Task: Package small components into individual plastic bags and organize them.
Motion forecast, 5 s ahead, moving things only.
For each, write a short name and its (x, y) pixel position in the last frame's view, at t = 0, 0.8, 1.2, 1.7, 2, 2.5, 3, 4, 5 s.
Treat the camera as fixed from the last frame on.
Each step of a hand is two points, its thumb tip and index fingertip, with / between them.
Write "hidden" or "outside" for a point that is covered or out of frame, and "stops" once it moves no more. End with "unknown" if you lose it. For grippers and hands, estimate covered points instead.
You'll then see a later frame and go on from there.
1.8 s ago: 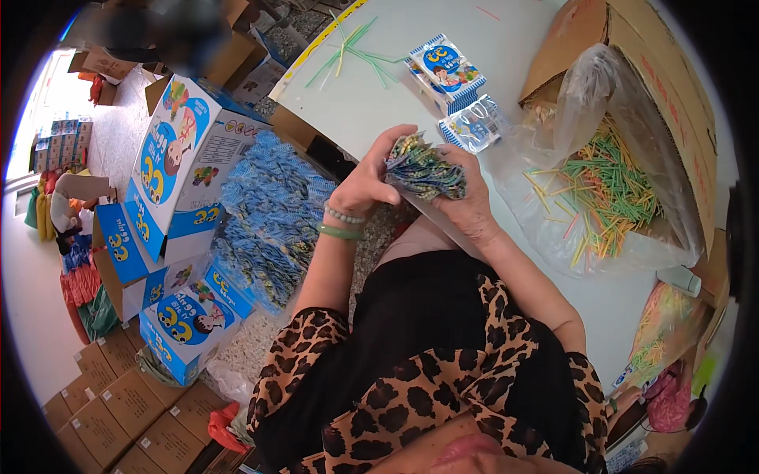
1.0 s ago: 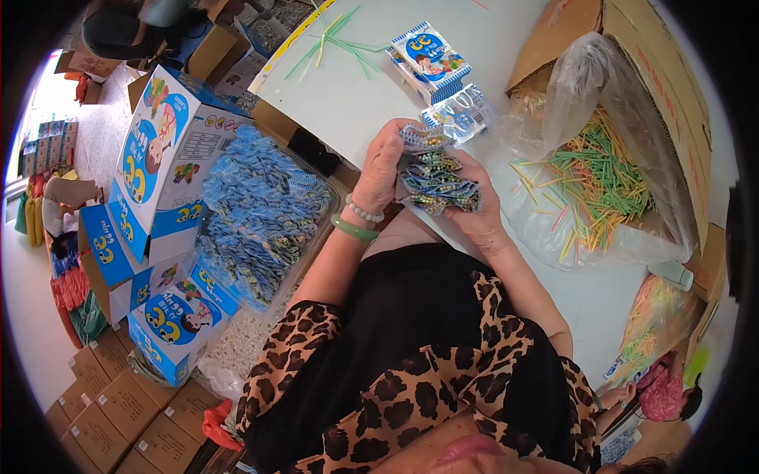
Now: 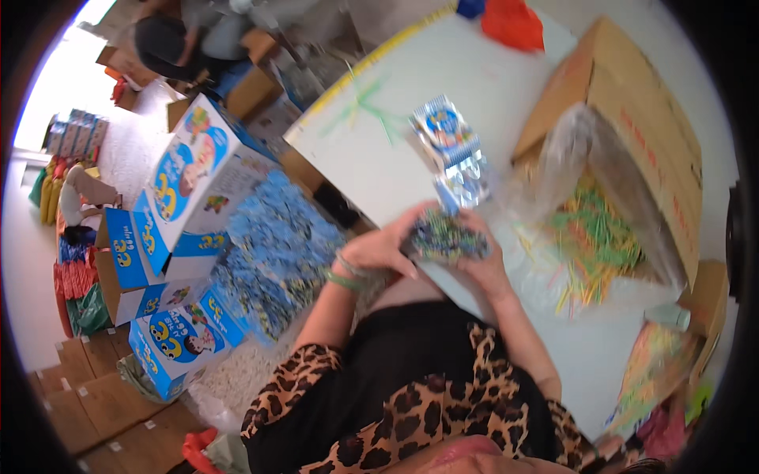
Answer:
bundle of filled blue packets: (445, 237) (455, 246) (464, 243) (315, 289) (263, 297) (283, 288) stops
left hand: (417, 280)/(432, 206) (445, 281)/(457, 225) (454, 276)/(458, 223) (322, 317)/(308, 271) (271, 318)/(264, 279) (281, 304)/(281, 267) (288, 307)/(279, 267) (249, 277)/(253, 273) (267, 298)/(263, 291)
right hand: (447, 262)/(457, 221) (445, 275)/(466, 224) (457, 263)/(466, 227) (319, 312)/(321, 272) (273, 316)/(278, 282) (295, 316)/(302, 291) (297, 313)/(290, 307) (311, 322)/(298, 315) (353, 290)/(351, 291)

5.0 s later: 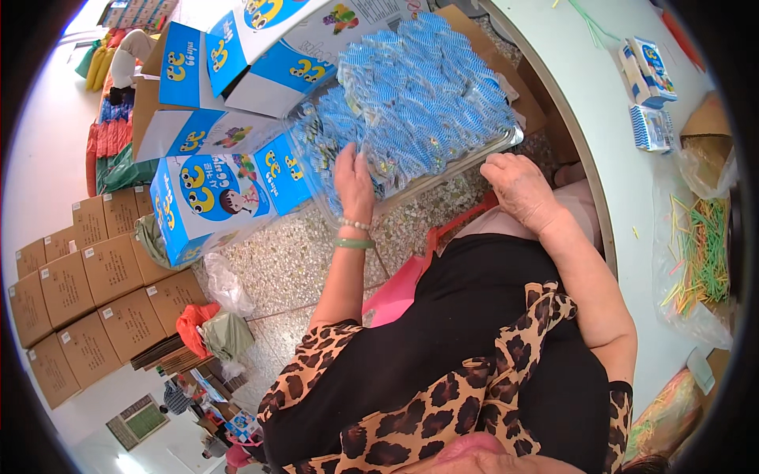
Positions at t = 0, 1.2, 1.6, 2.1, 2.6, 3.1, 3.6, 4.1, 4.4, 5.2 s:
small blue and clear plastic bag: (653, 128) (653, 128) (634, 118) (648, 125) (665, 207) (672, 226) (653, 322) (641, 316) (642, 317) (692, 297)
bunch of mostly yellow sticks: hidden hidden hidden hidden hidden hidden hidden hidden (689, 292) (683, 262)
left hand: (365, 157)/(359, 148) (627, 122)/(614, 100) (607, 108)/(594, 97) (608, 101)/(600, 103) (640, 182)/(637, 182) (648, 224)/(649, 220) (638, 305)/(644, 301) (625, 305)/(627, 304) (625, 306)/(627, 304) (677, 270)/(683, 270)
right hand: (496, 181)/(493, 181) (619, 233)/(621, 223) (620, 234)/(618, 227) (627, 236)/(619, 224) (643, 218)/(638, 203) (652, 253)/(649, 247) (671, 306)/(683, 304) (677, 293)/(685, 289) (674, 293)/(684, 291) (675, 253)/(682, 250)

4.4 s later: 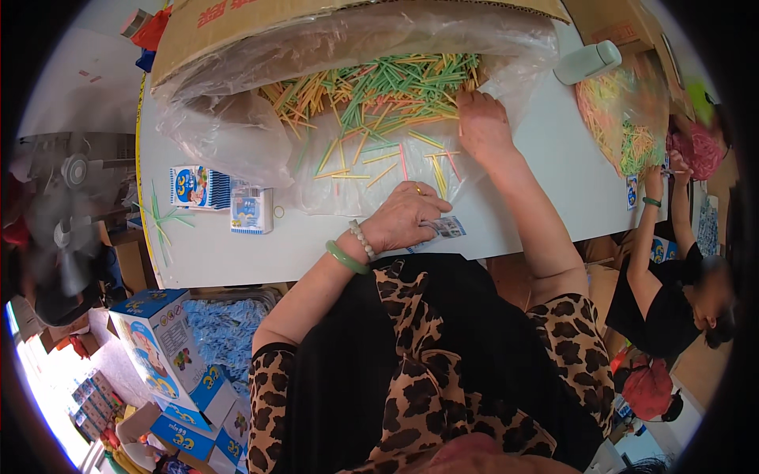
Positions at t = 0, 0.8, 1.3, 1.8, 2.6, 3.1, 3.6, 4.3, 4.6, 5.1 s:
small blue and clear plastic bag: (442, 229) (411, 200) (353, 172) (363, 183) (327, 183) (335, 183) (351, 192) (349, 193) (350, 197) (369, 196)
bunch of mostly yellow sticks: (467, 90) (415, 118) (379, 140) (376, 141) (378, 172) (381, 167) (364, 169) (388, 156) (386, 160) (361, 154)
left hand: (431, 235)/(431, 229) (386, 195)/(386, 189) (348, 181)/(349, 171) (364, 188)/(368, 171) (332, 190)/(330, 173) (329, 174)/(338, 163) (347, 185)/(347, 189) (344, 186)/(340, 189) (343, 190)/(332, 201) (362, 190)/(353, 200)
right hand: (461, 119)/(463, 102) (389, 153)/(387, 141) (389, 150)/(390, 143) (366, 156)/(359, 144) (364, 175)/(367, 169) (375, 161)/(372, 153) (354, 180)/(349, 171) (387, 129)/(381, 136) (389, 132)/(382, 137) (368, 136)/(367, 135)

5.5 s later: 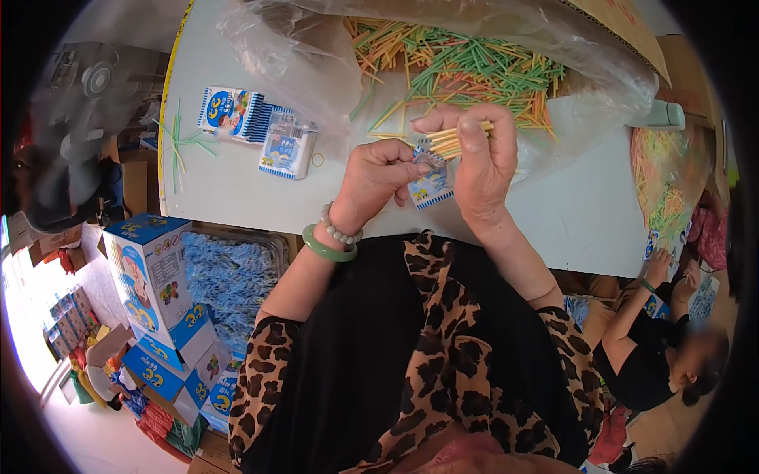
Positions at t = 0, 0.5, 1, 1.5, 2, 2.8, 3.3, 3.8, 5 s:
small blue and clear plastic bag: (431, 177) (426, 179) (402, 157) (385, 174) (247, 180) (248, 189) stops
bunch of mostly yellow sticks: (448, 140) (433, 148) (412, 145) (388, 170) (247, 184) stops
left hand: (426, 165)/(417, 171) (423, 168)/(425, 163) (388, 161)/(402, 147) (379, 174)/(386, 162) (238, 167)/(235, 161) (454, 213)/(472, 202) (454, 213)/(472, 203) (453, 215)/(473, 203) (468, 145)/(465, 104)
right hand: (467, 123)/(461, 122) (429, 138)/(421, 142) (433, 160)/(428, 147) (406, 174)/(400, 167) (492, 166)/(483, 155) (489, 173)/(494, 164) (506, 127)/(513, 106) (511, 114)/(511, 104) (449, 139)/(443, 102)

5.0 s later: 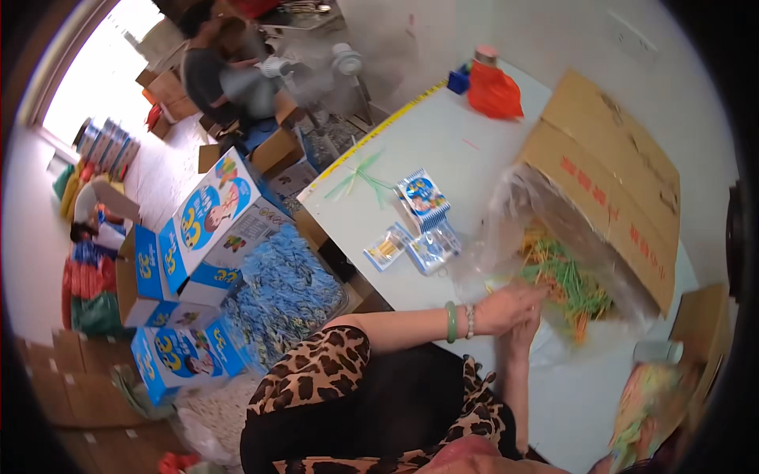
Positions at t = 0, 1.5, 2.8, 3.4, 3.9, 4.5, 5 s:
small blue and clear plastic bag: (433, 249) (433, 249) (433, 249) (431, 244) (429, 248) (423, 251) (472, 285)
left hand: (528, 317)/(541, 291) (515, 313)/(527, 300) (429, 251)/(413, 231) (421, 244)/(411, 239) (429, 246)/(410, 240) (413, 239)/(406, 243) (467, 272)/(464, 270)
right hand: (518, 308)/(526, 284) (499, 306)/(506, 292) (500, 300)/(499, 300) (495, 304)/(498, 302) (496, 305)/(498, 302) (497, 303)/(500, 296) (488, 291)/(486, 277)

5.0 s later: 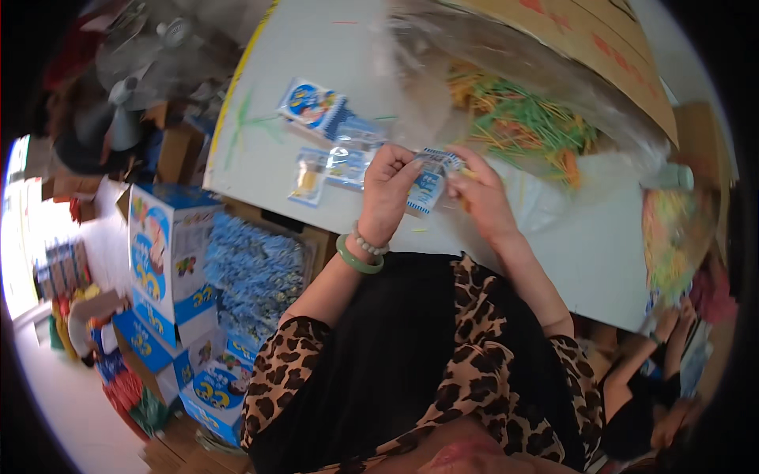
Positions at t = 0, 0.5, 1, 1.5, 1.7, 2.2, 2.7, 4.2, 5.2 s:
small blue and clear plastic bag: (428, 180) (445, 190) (448, 186) (465, 203) (467, 208) (467, 205) (469, 206) (461, 186) (317, 169)
bunch of multicolored sticks: (465, 173) (475, 188) (467, 184) (494, 166) (498, 171) (491, 184) (494, 187) (468, 177) (319, 172)
left hand: (418, 164)/(414, 164) (444, 182)/(444, 189) (437, 188)/(431, 191) (462, 200)/(454, 205) (467, 205)/(459, 209) (465, 198)/(460, 203) (467, 199)/(463, 201) (451, 182)/(457, 176) (323, 180)/(319, 185)
right hand: (454, 176)/(445, 160) (459, 186)/(454, 181) (468, 182)/(467, 180) (512, 145)/(501, 147) (516, 151)/(507, 152) (503, 170)/(494, 172) (512, 177)/(502, 181) (478, 193)/(472, 178) (450, 206)/(447, 203)

